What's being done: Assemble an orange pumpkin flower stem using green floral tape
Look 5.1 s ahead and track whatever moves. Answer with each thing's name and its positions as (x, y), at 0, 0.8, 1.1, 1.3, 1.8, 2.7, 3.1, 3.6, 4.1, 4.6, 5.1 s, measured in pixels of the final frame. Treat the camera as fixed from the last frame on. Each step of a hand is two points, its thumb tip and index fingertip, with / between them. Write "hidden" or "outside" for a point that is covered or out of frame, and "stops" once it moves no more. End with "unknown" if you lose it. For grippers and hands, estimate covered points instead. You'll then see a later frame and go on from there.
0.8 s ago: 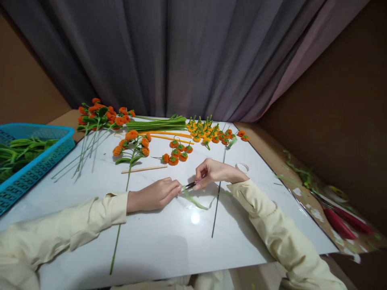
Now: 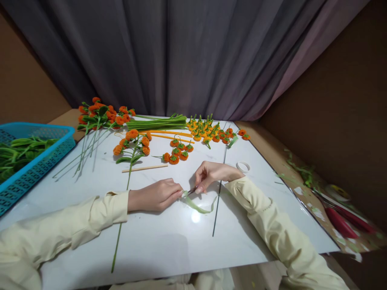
small dark thread snips: (193, 190) (193, 191) (192, 192) (192, 192) (191, 192) (191, 193) (195, 193) (199, 183) (203, 174) (201, 175) (197, 187)
right hand: (199, 194)/(197, 189) (199, 194)/(196, 190) (197, 195)/(195, 192) (197, 195)/(194, 192) (196, 195)/(194, 192) (195, 195)/(196, 192) (201, 195)/(199, 192) (205, 186)/(206, 183) (207, 178)/(210, 175) (204, 180)/(209, 179) (202, 190)/(201, 185)

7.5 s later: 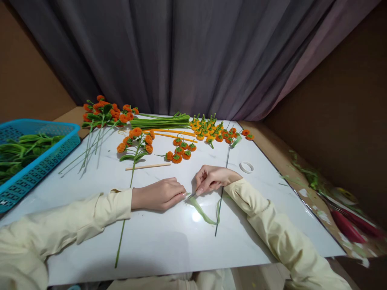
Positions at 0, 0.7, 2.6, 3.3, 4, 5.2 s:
small dark thread snips: (193, 195) hidden (298, 193) stops
strip of green floral tape: (209, 221) hidden (284, 171) stops
short stem with green bud: (187, 194) (187, 192) (187, 192) (186, 191) (187, 189) (187, 185)
left hand: (185, 195)/(181, 201) (185, 195)/(179, 200) (185, 195)/(179, 201) (184, 196)/(180, 202) (184, 195)/(186, 192) (175, 182)/(183, 189)

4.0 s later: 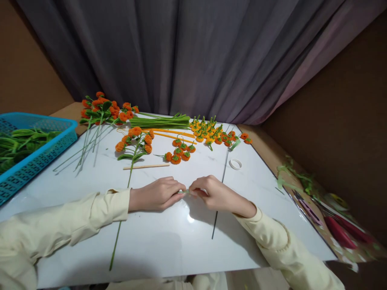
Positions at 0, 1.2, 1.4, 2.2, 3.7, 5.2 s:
short stem with green bud: (186, 191) (186, 187) (185, 188) (183, 191) (180, 183) (180, 183)
left hand: (183, 196)/(185, 194) (175, 183)/(183, 190) (185, 186)/(179, 197) (184, 189)/(179, 200) (183, 172)/(183, 182) (177, 178)/(172, 183)
right hand: (201, 194)/(192, 200) (196, 191)/(190, 195) (194, 192)/(187, 194) (191, 195)/(185, 195) (202, 197)/(193, 198) (191, 191)/(187, 192)

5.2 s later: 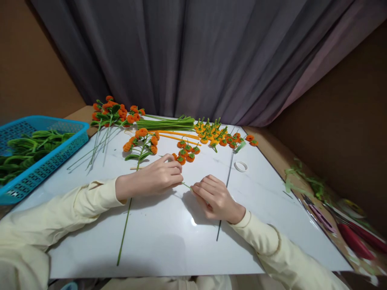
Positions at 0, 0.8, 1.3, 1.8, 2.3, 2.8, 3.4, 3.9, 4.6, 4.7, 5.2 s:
left hand: (181, 178)/(177, 183) (178, 178)/(175, 183) (179, 178)/(174, 183) (180, 178)/(174, 184) (184, 180)/(189, 171) (180, 179)/(185, 176) (179, 175)/(185, 180) (180, 169)/(183, 180) (182, 171)/(183, 175) (182, 170)/(184, 175) (180, 172)/(187, 173)
right hand: (195, 191)/(191, 193) (196, 192)/(190, 192) (195, 192)/(190, 192) (195, 194)/(188, 192) (196, 190)/(191, 191) (194, 187)/(192, 191) (192, 188)/(189, 191) (192, 189)/(189, 191) (190, 193)/(188, 196) (186, 200)/(187, 199) (188, 195)/(188, 199)

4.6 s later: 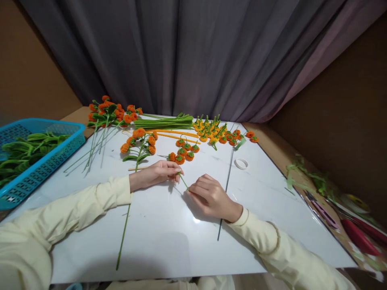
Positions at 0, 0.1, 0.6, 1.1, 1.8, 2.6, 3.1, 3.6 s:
short stem with green bud: (183, 180) (181, 182) (178, 184) (183, 182) (196, 166) (219, 155) (220, 157) (216, 158)
right hand: (190, 193)/(188, 196) (186, 200)/(187, 199) (188, 195)/(188, 199) (187, 191)/(190, 193) (196, 175)/(191, 183) (213, 159)/(215, 162) (213, 162)/(214, 164) (211, 164)/(213, 161)

